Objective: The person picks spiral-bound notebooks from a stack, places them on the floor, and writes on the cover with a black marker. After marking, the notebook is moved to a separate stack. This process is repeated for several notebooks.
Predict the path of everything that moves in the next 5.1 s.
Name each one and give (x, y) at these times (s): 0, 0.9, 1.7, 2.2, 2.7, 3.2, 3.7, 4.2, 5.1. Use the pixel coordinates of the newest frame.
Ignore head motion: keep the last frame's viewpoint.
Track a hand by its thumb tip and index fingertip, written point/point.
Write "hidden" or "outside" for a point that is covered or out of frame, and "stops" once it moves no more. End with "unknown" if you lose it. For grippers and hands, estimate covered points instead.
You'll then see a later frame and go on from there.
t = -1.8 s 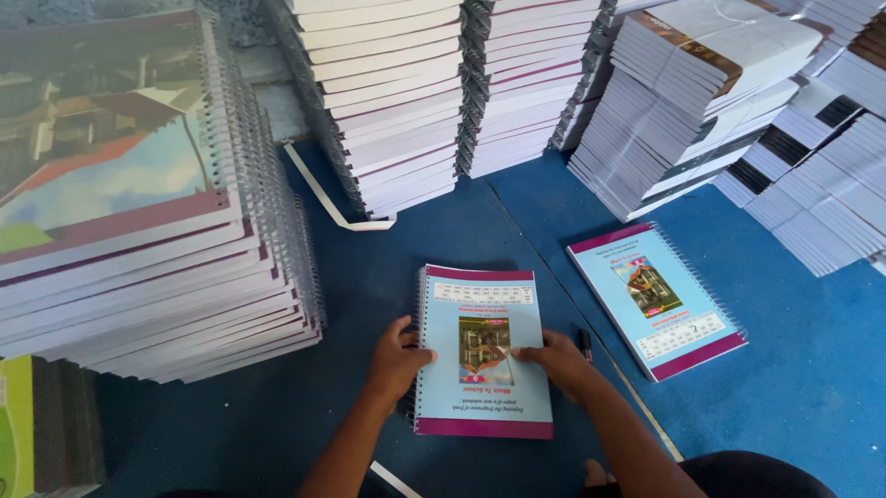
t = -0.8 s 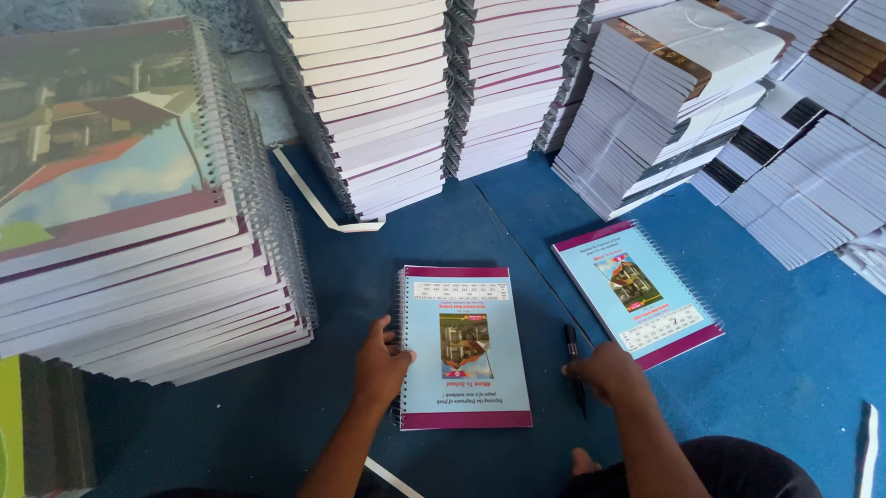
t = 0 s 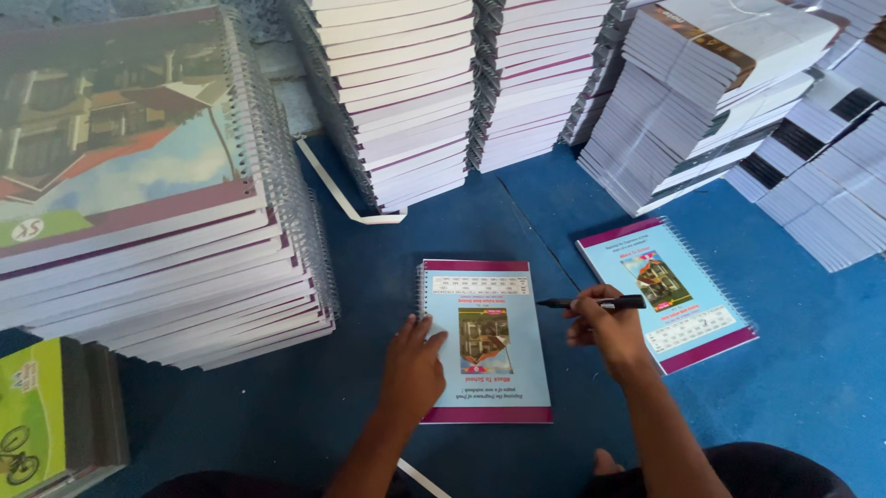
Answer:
black marker: (592, 303) (503, 286) (499, 291) (496, 291) (521, 279) (569, 326) (571, 354) (561, 356) (561, 356)
left hand: (435, 360)/(442, 332) (440, 360)/(438, 331) (441, 359)/(438, 331) (442, 359)/(437, 330) (440, 358)/(438, 332) (437, 360)/(436, 334) (436, 360)/(436, 334) (431, 357)/(395, 333) (444, 342)/(430, 317)
right hand: (578, 301)/(577, 301) (484, 283)/(481, 276) (479, 290)/(475, 283) (478, 291)/(472, 283) (504, 269)/(497, 277) (539, 305)/(569, 336) (549, 348)/(577, 369) (529, 337)/(547, 348) (527, 341)/(537, 340)

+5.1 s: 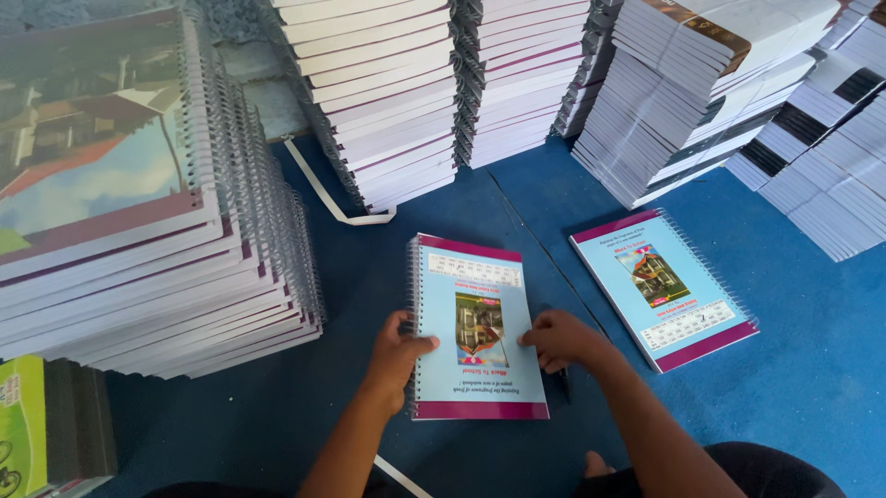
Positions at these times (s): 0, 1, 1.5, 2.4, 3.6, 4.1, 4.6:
light blue spiral notebook: (478, 328) (632, 269) (686, 281) (679, 282) (675, 283) (666, 282) (666, 282)
left hand: (435, 342)/(422, 316) (580, 288)/(571, 284) (644, 304)/(635, 302) (642, 305)/(634, 307) (636, 302)/(624, 303) (590, 277)/(592, 294) (505, 304)/(502, 306)
right hand: (521, 338)/(532, 337) (685, 263)/(680, 254) (736, 274)/(729, 266) (719, 275)/(716, 264) (710, 278)/(716, 262) (667, 252)/(675, 235) (537, 291)/(541, 275)

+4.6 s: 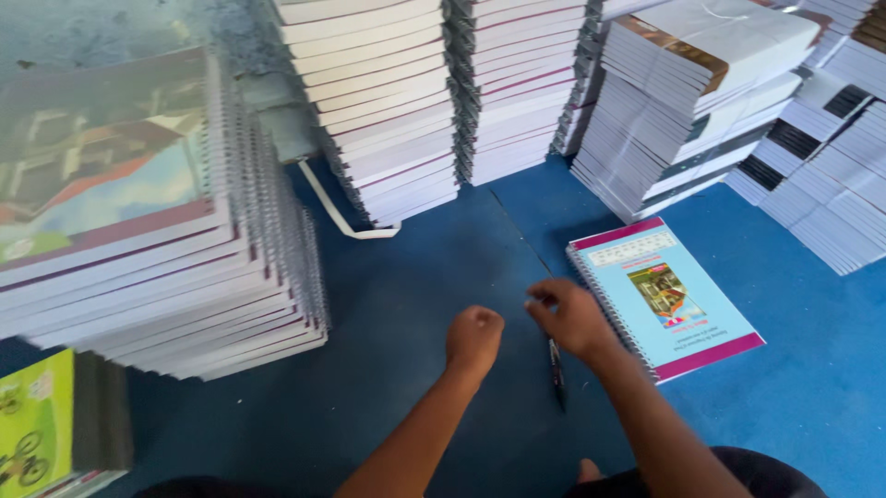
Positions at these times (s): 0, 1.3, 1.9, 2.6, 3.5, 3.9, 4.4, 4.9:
spiral notebook with house cover and light blue back: (94, 152) (94, 152) (94, 152) (148, 158) (193, 178) (223, 188) (282, 201) (412, 253)
left hand: (499, 321)/(496, 323) (238, 292)/(231, 276) (80, 299)/(40, 276) (107, 284)/(64, 243) (132, 298)/(114, 282) (130, 299)/(127, 292) (150, 275)/(142, 264) (322, 240)/(301, 198)
right hand: (529, 307)/(533, 292) (406, 263)/(406, 260) (185, 174)/(228, 208) (165, 205)/(218, 232) (301, 245)/(261, 159) (298, 230)/(266, 173) (339, 250)/(331, 180) (450, 263)/(465, 230)

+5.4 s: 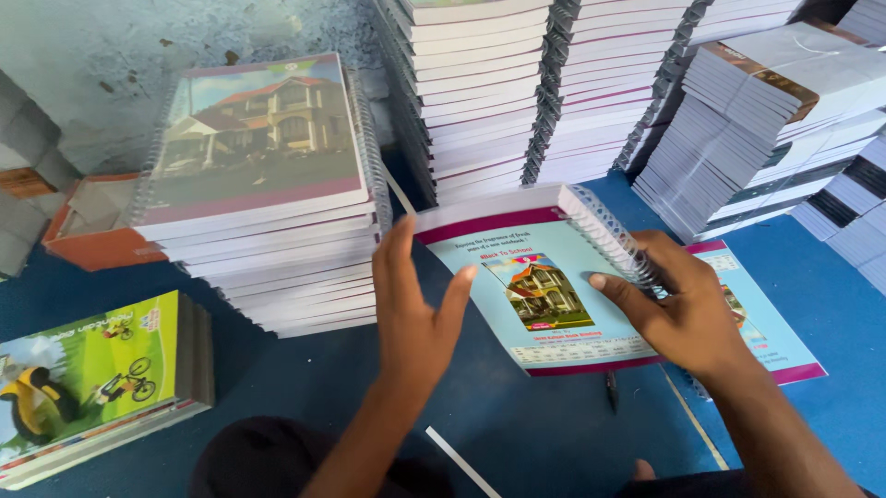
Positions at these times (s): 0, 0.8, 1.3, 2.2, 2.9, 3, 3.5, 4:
black marker: (611, 385) (611, 385) (611, 385) (611, 385) (609, 348) (616, 329) (593, 345) (573, 362)
spiral notebook with house cover and light blue back: (543, 284) (523, 305) (511, 325) stops
left hand: (469, 273)/(408, 222) (487, 354)/(478, 333) (482, 360)/(473, 345) (482, 356)/(468, 351) (480, 364)/(461, 349) stops
right hand: (594, 280)/(604, 256) (564, 293)/(570, 283) (548, 309)/(555, 303) (599, 327)/(614, 327) (609, 353)/(621, 371) (616, 338)/(624, 347) (590, 342)/(575, 336) (552, 364)/(549, 361)

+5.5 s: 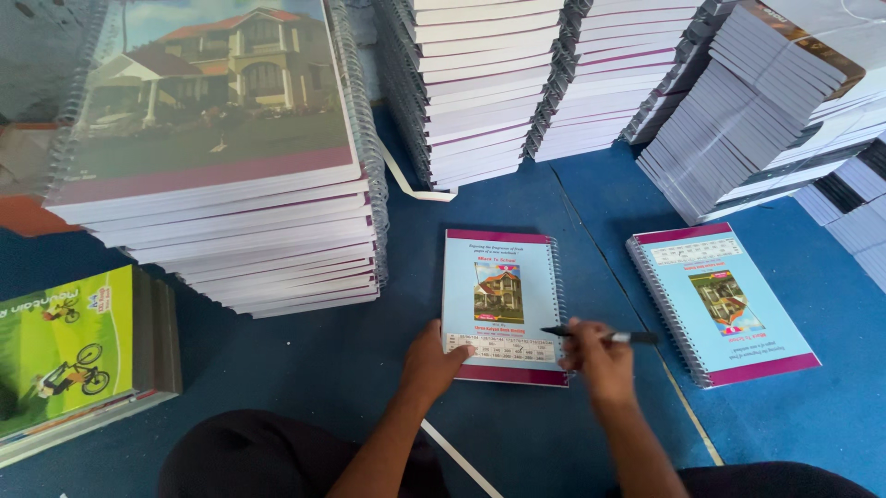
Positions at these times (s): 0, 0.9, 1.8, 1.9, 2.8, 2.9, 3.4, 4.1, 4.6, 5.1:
black marker: (601, 335) (593, 361) (586, 364) stops
spiral notebook with house cover and light blue back: (503, 304) (503, 304) (501, 307) (500, 306) (510, 304) (510, 303) (530, 293) (686, 279) (761, 287) (742, 290)
left hand: (471, 347)/(452, 328) (469, 347)/(451, 328) (467, 342)/(455, 331) (467, 341)/(455, 332) (468, 340)/(459, 325) (467, 342)/(453, 320) (473, 323)/(468, 314) (621, 308)/(609, 294) (708, 317)/(687, 301) (700, 321)/(683, 309)
right hand: (579, 323)/(574, 338) (575, 362)/(601, 384) (558, 342)/(568, 338) (557, 342)/(572, 333) (560, 302)/(557, 305) (559, 304)/(557, 303) (584, 289)/(579, 280) (740, 281)/(736, 267) (812, 291)/(810, 281) (787, 295)/(784, 277)

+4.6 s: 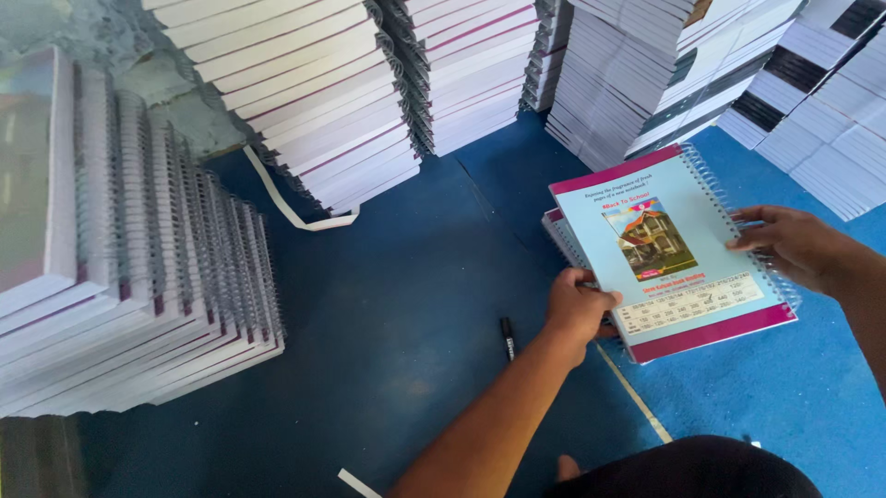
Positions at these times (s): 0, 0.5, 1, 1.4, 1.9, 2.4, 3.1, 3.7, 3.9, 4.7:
spiral notebook with house cover and light blue back: (667, 250) (657, 254) (650, 258) stops
left hand: (620, 294)/(601, 278) (622, 295)/(605, 284) (619, 300)/(611, 298) (615, 304)/(596, 295) (615, 305)/(587, 280) (605, 294)/(576, 285) (503, 305)/(497, 313) (386, 367)/(374, 367) (357, 361)/(348, 368) (104, 373)/(53, 329)
right hand: (727, 239)/(729, 226) (711, 244)/(709, 224) (699, 245)/(700, 217) (697, 247)/(706, 223) (697, 248)/(707, 226) (689, 237)/(720, 203) (557, 251)/(582, 211) (468, 325)/(475, 290) (470, 339)/(470, 306) (471, 336)/(474, 301)

